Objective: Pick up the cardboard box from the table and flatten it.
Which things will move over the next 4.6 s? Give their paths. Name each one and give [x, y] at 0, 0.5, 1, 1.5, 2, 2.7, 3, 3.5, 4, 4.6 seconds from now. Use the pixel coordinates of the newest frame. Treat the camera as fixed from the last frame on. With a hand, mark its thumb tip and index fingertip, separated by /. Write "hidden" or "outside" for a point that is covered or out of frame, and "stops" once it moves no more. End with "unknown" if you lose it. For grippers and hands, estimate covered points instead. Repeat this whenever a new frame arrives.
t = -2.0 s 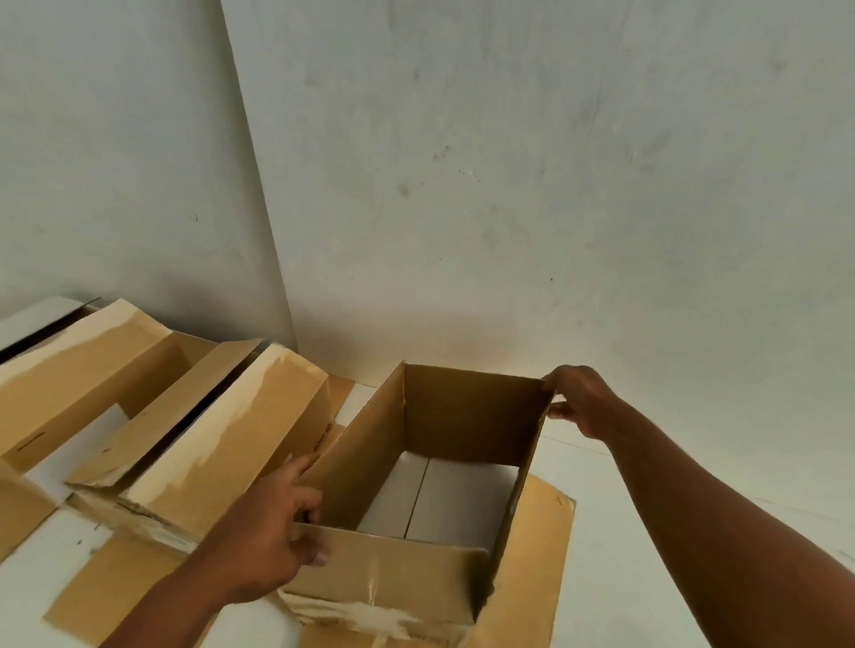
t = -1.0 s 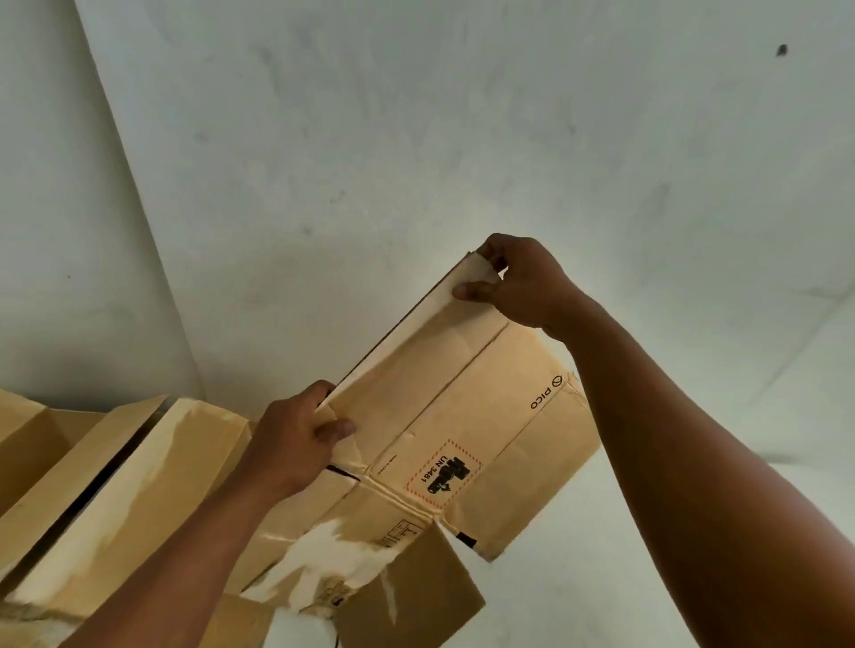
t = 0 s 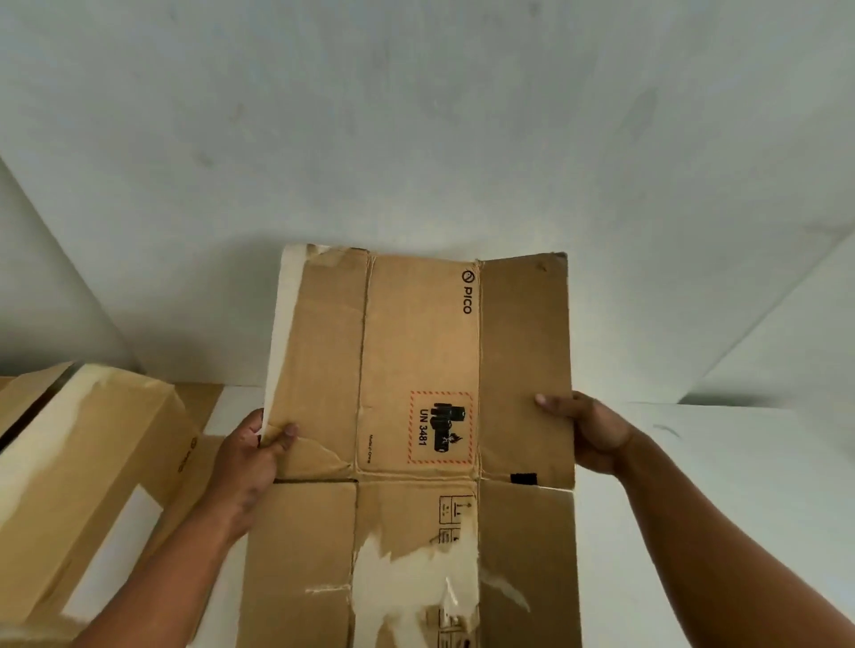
cardboard box with red-bordered UN 3481 mark: [417, 461] [419, 506] [336, 540] [332, 553] [334, 565] [333, 564] [349, 548] [473, 521] outside outside
left hand: [295, 421]/[296, 414] [318, 477]/[312, 478] [239, 505]/[217, 499] [265, 573]/[220, 513] [287, 580]/[266, 534] [240, 532]/[224, 527] [247, 517]/[239, 503] [422, 513]/[403, 470] [827, 540]/outside outside
right hand: [537, 398]/[517, 394] [499, 454]/[493, 464] [432, 487]/[431, 486] [378, 567]/[400, 520] [360, 597]/[398, 547] [425, 535]/[462, 526] [463, 520]/[484, 521] [611, 529]/[558, 523] outside outside

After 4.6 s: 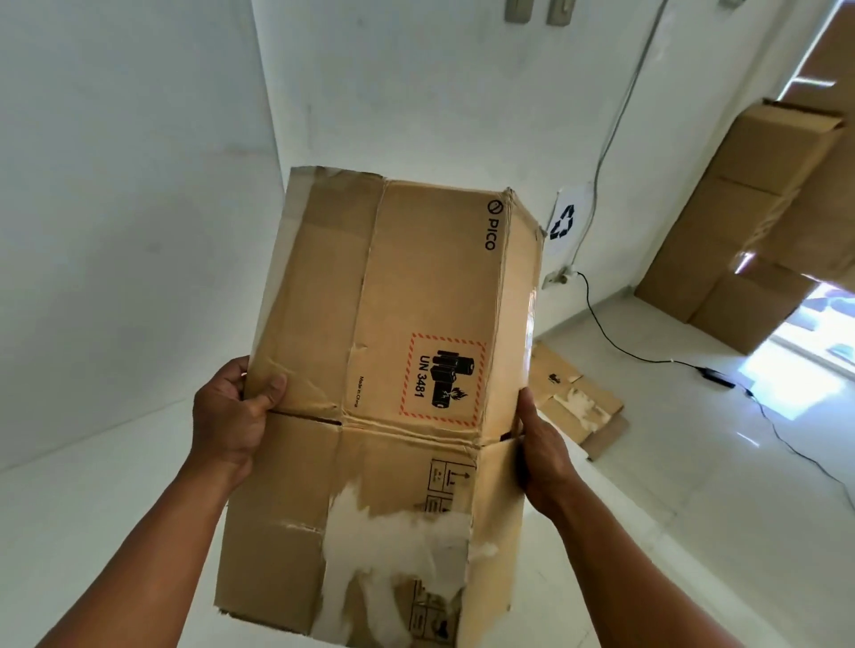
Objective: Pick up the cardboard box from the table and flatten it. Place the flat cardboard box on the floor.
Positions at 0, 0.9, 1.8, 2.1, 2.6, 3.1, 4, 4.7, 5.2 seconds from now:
cardboard box with red-bordered UN 3481 mark: [394, 414] [613, 330] [641, 320] [625, 338] [587, 372] [563, 384] stops
left hand: [287, 375]/[278, 362] [538, 317]/[524, 318] [591, 329]/[588, 328] [589, 353]/[584, 354] [560, 393]/[556, 389] [538, 403]/[532, 401] [557, 397]/[539, 373] [562, 397]/[550, 385] [613, 353]/[596, 353]
right hand: [522, 390]/[489, 409] [685, 317]/[675, 323] [669, 298]/[667, 305] [643, 316]/[642, 324] [604, 354]/[602, 358] [583, 368]/[581, 371] [573, 393]/[554, 370] [577, 391]/[560, 376] [637, 346]/[629, 351]

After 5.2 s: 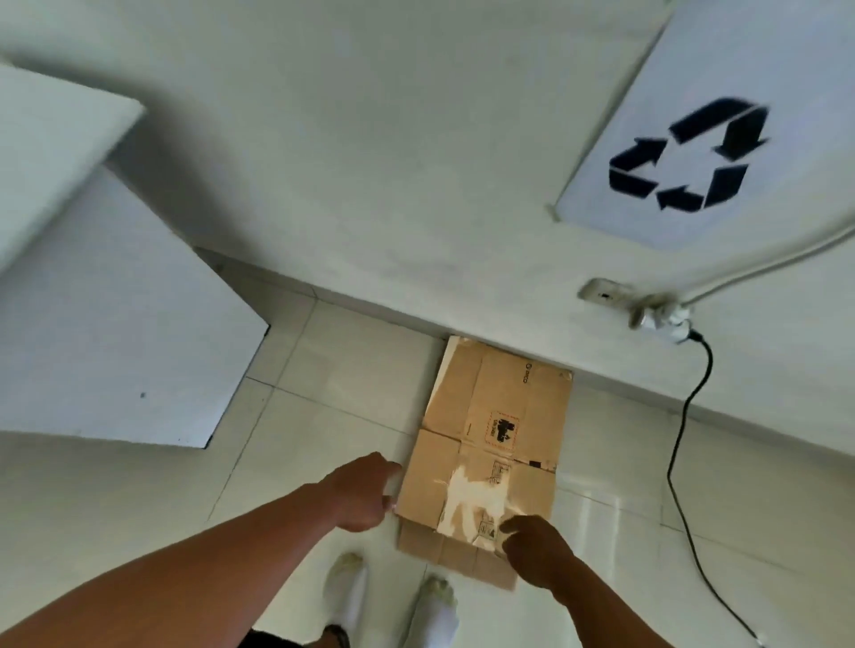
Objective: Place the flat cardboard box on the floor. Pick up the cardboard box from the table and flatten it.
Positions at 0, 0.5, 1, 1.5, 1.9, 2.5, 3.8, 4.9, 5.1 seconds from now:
left hand: [396, 495]/[399, 461] outside outside outside outside outside outside outside outside
right hand: [512, 547]/[498, 533] [66, 360]/[52, 351] outside outside outside outside outside outside outside

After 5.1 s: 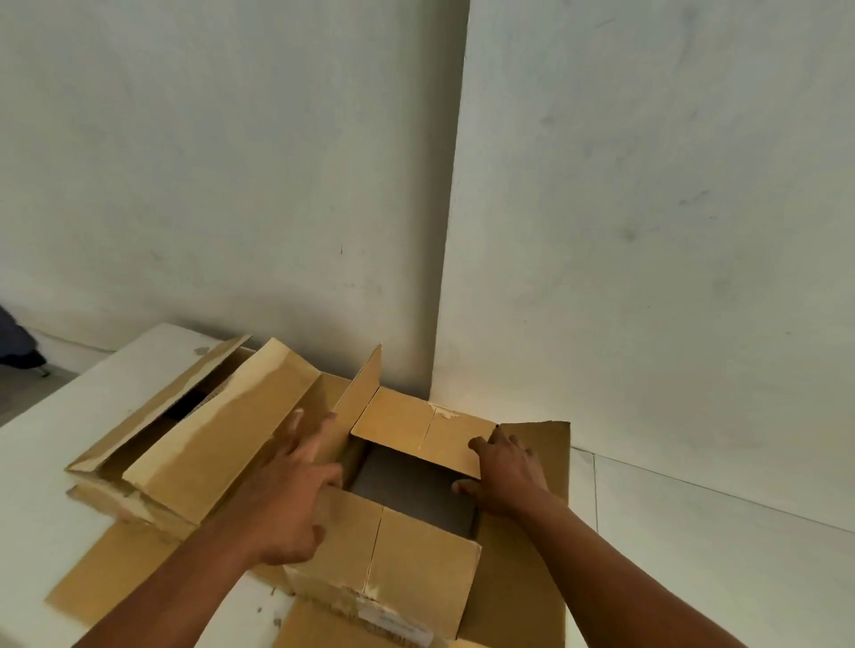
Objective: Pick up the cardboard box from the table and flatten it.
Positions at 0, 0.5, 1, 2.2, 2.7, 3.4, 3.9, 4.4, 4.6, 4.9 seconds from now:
cardboard box with white shipping labels: [414, 514] [413, 509] [410, 498] [469, 473] [493, 465] [555, 494] [576, 538] [508, 581] [500, 600] [502, 611]
left hand: [331, 530]/[347, 486] [332, 549]/[303, 526] [348, 542]/[338, 504] [428, 437]/[418, 360] [406, 386]/[403, 373] [456, 395]/[456, 383] [484, 439]/[480, 428] [442, 486]/[428, 478] [433, 499]/[417, 487] [446, 567]/[421, 493]
right hand: [455, 484]/[471, 443] [463, 427]/[479, 405] [496, 390]/[493, 386] [551, 269]/[569, 269] [674, 411]/[695, 417] [764, 473]/[724, 457] [761, 483]/[733, 480] [642, 535]/[636, 539] [639, 553]/[630, 549] [626, 581]/[641, 557]

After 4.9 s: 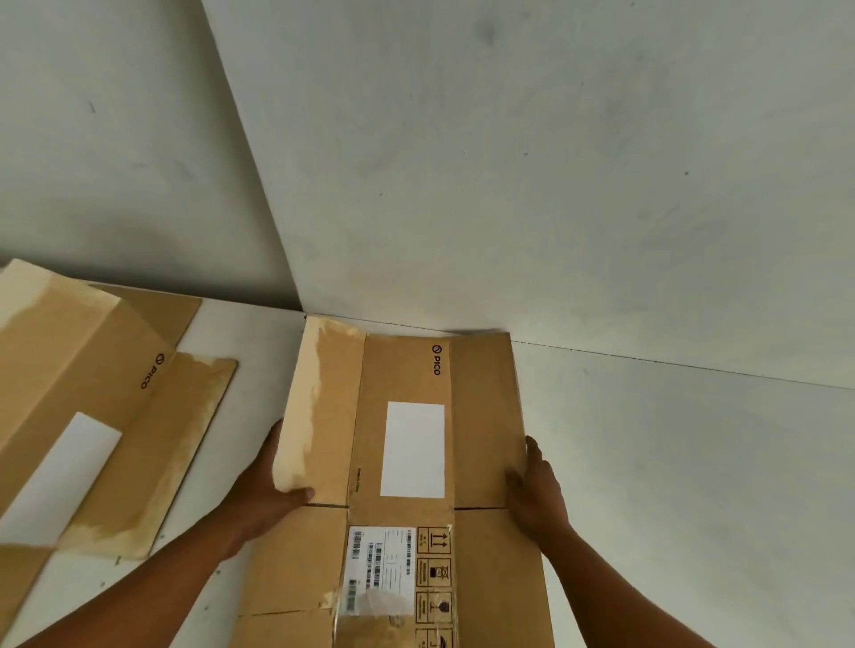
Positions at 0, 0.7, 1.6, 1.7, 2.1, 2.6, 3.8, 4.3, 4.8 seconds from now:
cardboard box with white shipping labels: [401, 505] [398, 511] [399, 533] [400, 542] [459, 583] outside outside outside outside
left hand: [318, 495]/[286, 421] [355, 497]/[326, 449] [317, 517]/[290, 457] [315, 517]/[291, 461] [369, 529]/[359, 462] [676, 625]/[666, 534] outside outside outside
right hand: [509, 464]/[526, 437] [476, 483]/[511, 449] [482, 516]/[516, 476] [484, 523]/[520, 482] [572, 576]/[605, 539] outside outside outside outside

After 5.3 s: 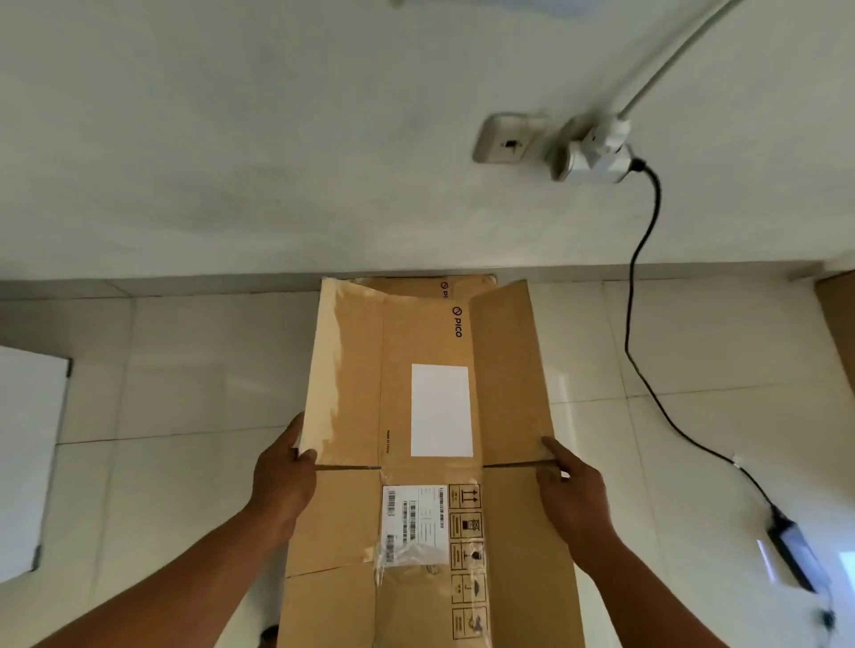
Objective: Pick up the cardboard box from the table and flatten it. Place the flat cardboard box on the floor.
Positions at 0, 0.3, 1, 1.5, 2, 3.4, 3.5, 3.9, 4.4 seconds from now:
cardboard box with white shipping labels: [432, 470] [437, 418] [429, 400] [427, 407] [427, 407] hidden hidden hidden hidden
left hand: [307, 453]/[304, 412] [346, 410]/[342, 379] [388, 399]/[334, 363] [401, 407]/[388, 352] [404, 440]/[401, 363] unknown
right hand: [549, 465]/[547, 437] [516, 411]/[522, 394] [468, 393]/[500, 363] [463, 392]/[471, 361] [433, 438]/[443, 374] unknown

